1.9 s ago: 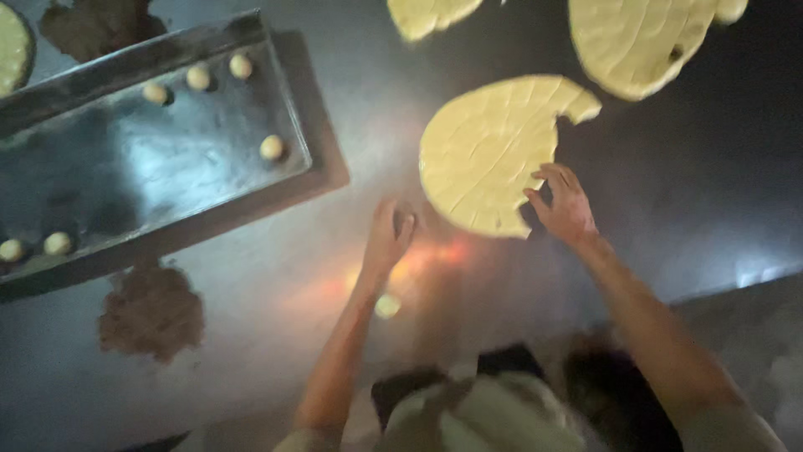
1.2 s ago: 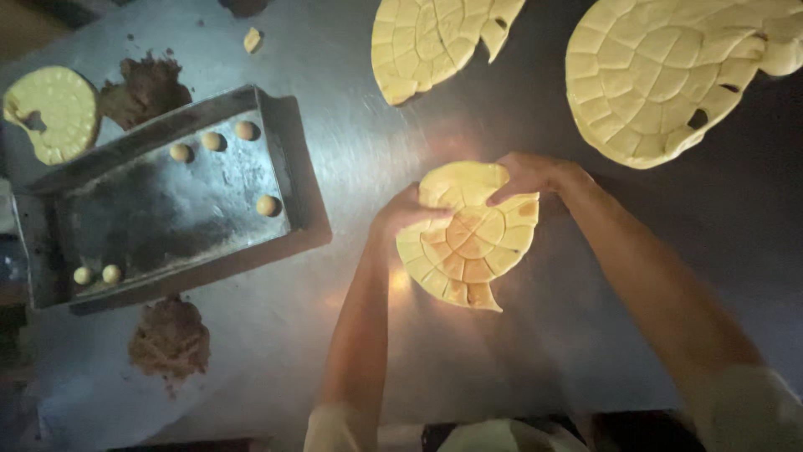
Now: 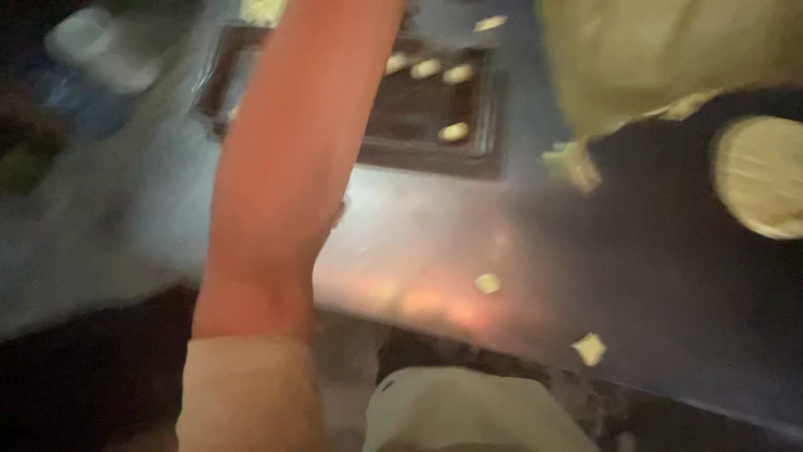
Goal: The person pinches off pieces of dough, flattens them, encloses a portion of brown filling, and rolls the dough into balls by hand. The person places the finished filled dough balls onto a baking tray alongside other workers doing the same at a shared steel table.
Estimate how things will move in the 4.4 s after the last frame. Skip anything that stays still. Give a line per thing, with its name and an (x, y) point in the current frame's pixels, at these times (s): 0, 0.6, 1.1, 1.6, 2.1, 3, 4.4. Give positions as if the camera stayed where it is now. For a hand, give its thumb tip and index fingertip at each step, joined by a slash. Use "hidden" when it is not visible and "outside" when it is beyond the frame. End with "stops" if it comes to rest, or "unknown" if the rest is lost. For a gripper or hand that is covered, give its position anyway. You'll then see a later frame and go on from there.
scored yellow dough sheet: (652, 56) (183, 95) (120, 148) (191, 169) stops
small yellow dough ball: (487, 282) (487, 282) (487, 282) (487, 282) (487, 282) (471, 298) (493, 278)
left hand: (528, 67)/(560, 13) (99, 101)/(101, 67) (37, 162)/(45, 119) (96, 148)/(73, 129) (329, 193)/(336, 176) (478, 306)/(483, 271) (495, 273)/(502, 262)
right hand: (741, 78)/(745, 29) (169, 66)/(157, 37) (103, 141)/(103, 130) (235, 108)/(236, 91) (569, 269)/(578, 262) (494, 302)/(497, 295) (518, 282)/(516, 271)

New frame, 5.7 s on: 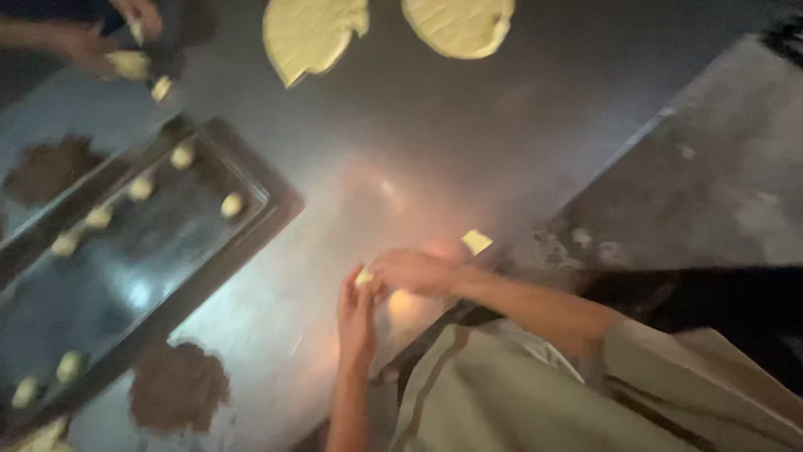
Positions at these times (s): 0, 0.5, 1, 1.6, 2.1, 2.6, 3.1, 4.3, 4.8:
small yellow dough ball: (365, 279) (375, 276) (382, 290) (369, 283) hidden hidden hidden (111, 168) (165, 258)
left hand: (364, 285)/(364, 266) (357, 274)/(380, 268) (367, 289)/(375, 277) (381, 298)/(347, 274) (311, 428)/(280, 427) (304, 412)/(294, 396) (331, 432)/(323, 420) (283, 432)/(280, 416) (291, 449)/(289, 434)
right hand: (384, 282)/(375, 282) (384, 273)/(368, 265) (391, 285)/(375, 282) (373, 250)/(358, 221) (377, 282)/(366, 271) (367, 282)/(363, 271) (353, 268)/(352, 256) (168, 170)/(166, 154) (331, 259)/(317, 239)

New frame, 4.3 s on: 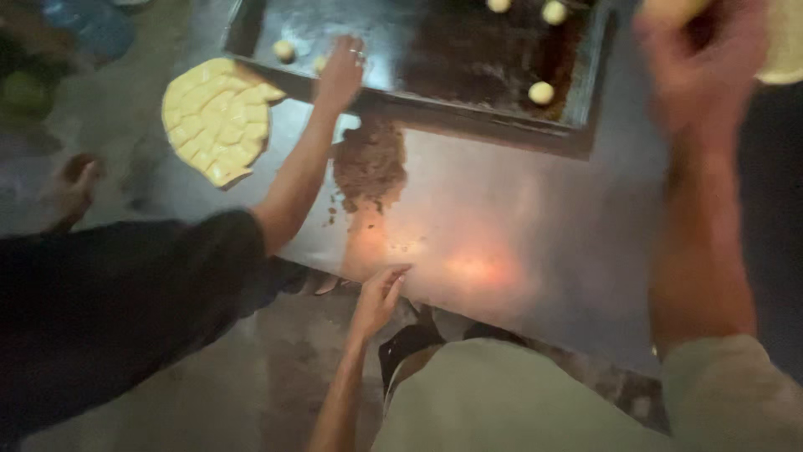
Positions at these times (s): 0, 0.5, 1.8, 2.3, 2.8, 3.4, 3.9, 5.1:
small yellow dough ball: (674, 9) (495, 85) stops
small yellow dough piece: (665, 336) (665, 336) (430, 305) (388, 341) (410, 327) (410, 333) (405, 322) (567, 223)
pile of brown filling: (370, 163) (370, 163) (370, 163) (369, 167) (375, 188) stops
small portion of brown filling: hidden hidden hidden hidden hidden (408, 169) (440, 158) hidden
left hand: (401, 280)/(406, 267) (387, 291)/(391, 281) (408, 284)/(435, 289) (379, 306)/(393, 335) (405, 322)/(412, 315) (404, 304)/(418, 318) (396, 288)/(406, 313) (543, 217)/(552, 211)
right hand: (649, 48)/(666, 34) (549, 219)/(558, 193) (468, 232)/(466, 219) (365, 116)/(363, 112) (420, 171)/(418, 161) (403, 165)/(400, 161) (428, 154)/(425, 145) (581, 225)/(577, 209)

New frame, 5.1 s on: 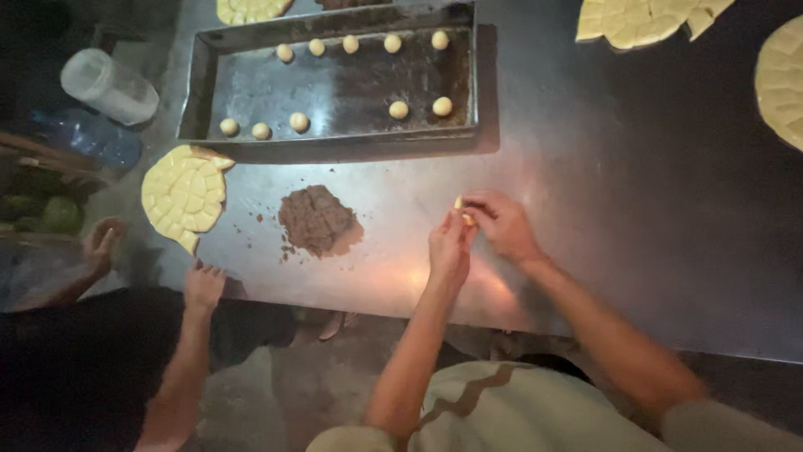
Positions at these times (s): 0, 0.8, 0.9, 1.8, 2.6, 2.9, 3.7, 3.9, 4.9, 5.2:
small yellow dough piece: (463, 211) (471, 244) (458, 240) (437, 252) (495, 269) (495, 270) (497, 264) (495, 266) (488, 261) (500, 257)
small portion of brown filling: hidden (473, 247) (457, 240) (440, 254) (497, 269) hidden hidden hidden hidden hidden
left hand: (452, 212)/(462, 206) (463, 245)/(463, 229) (449, 242)/(450, 228) (434, 253)/(434, 240) (494, 272)/(487, 255) (492, 268)/(487, 250) (489, 276)/(490, 261) (492, 271)/(491, 252) (481, 258)/(482, 249) (488, 275)/(473, 239)
right hand: (478, 210)/(472, 197) (484, 251)/(474, 232) (491, 230)/(480, 218) (449, 242)/(447, 231) (497, 268)/(491, 259) (494, 267)/(494, 259) (506, 263)/(501, 254) (503, 266)/(499, 259) (489, 262)/(485, 256) (496, 268)/(490, 262)

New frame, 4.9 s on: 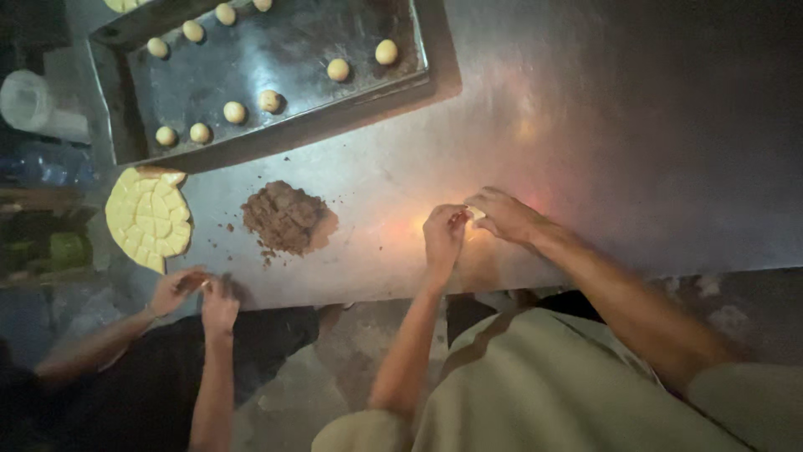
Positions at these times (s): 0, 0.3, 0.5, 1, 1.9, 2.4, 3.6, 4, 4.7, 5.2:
small yellow dough piece: (476, 215) (487, 208) (494, 203) (541, 187) (531, 178) (530, 180) (513, 195) (518, 197) (528, 200) (523, 183)
left hand: (466, 214)/(465, 205) (478, 231)/(454, 196) (457, 236)/(446, 203) (397, 266)/(399, 253) (409, 312)/(406, 301) (394, 295)/(395, 285) (357, 317)/(356, 308) (349, 291)/(350, 280) (369, 305)/(372, 295) (362, 292)/(365, 282)
right hand: (477, 215)/(471, 209) (485, 219)/(478, 215) (510, 207)/(502, 201) (556, 187)/(550, 182) (535, 172)/(531, 167) (535, 176)/(526, 170) (493, 203)/(491, 170) (512, 216)/(507, 201) (509, 202)/(510, 188) (507, 176)/(511, 164)

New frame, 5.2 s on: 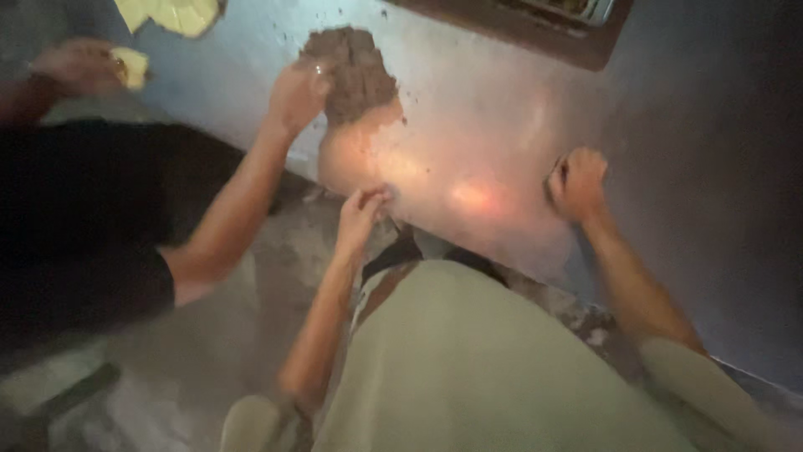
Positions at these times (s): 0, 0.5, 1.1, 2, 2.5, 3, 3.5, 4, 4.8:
small yellow dough piece: (579, 188) (588, 171) (584, 180) (581, 115) (579, 46) (603, 109) (557, 131) (637, 175) (595, 195)
left hand: (378, 195)/(383, 187) (378, 194)/(382, 185) (391, 227)/(392, 217) (340, 193)/(343, 186) (496, 97)/(503, 76) (583, 130)/(593, 112) (533, 118)/(562, 114) (618, 162)/(630, 155) (579, 180)/(590, 187)
right hand: (566, 173)/(575, 165) (636, 100)/(656, 79) (559, 166)/(565, 139) outside (626, 45)/(563, 19) (626, 122)/(567, 90) (577, 133)/(572, 121) (667, 187)/(675, 174) (606, 219)/(611, 200)

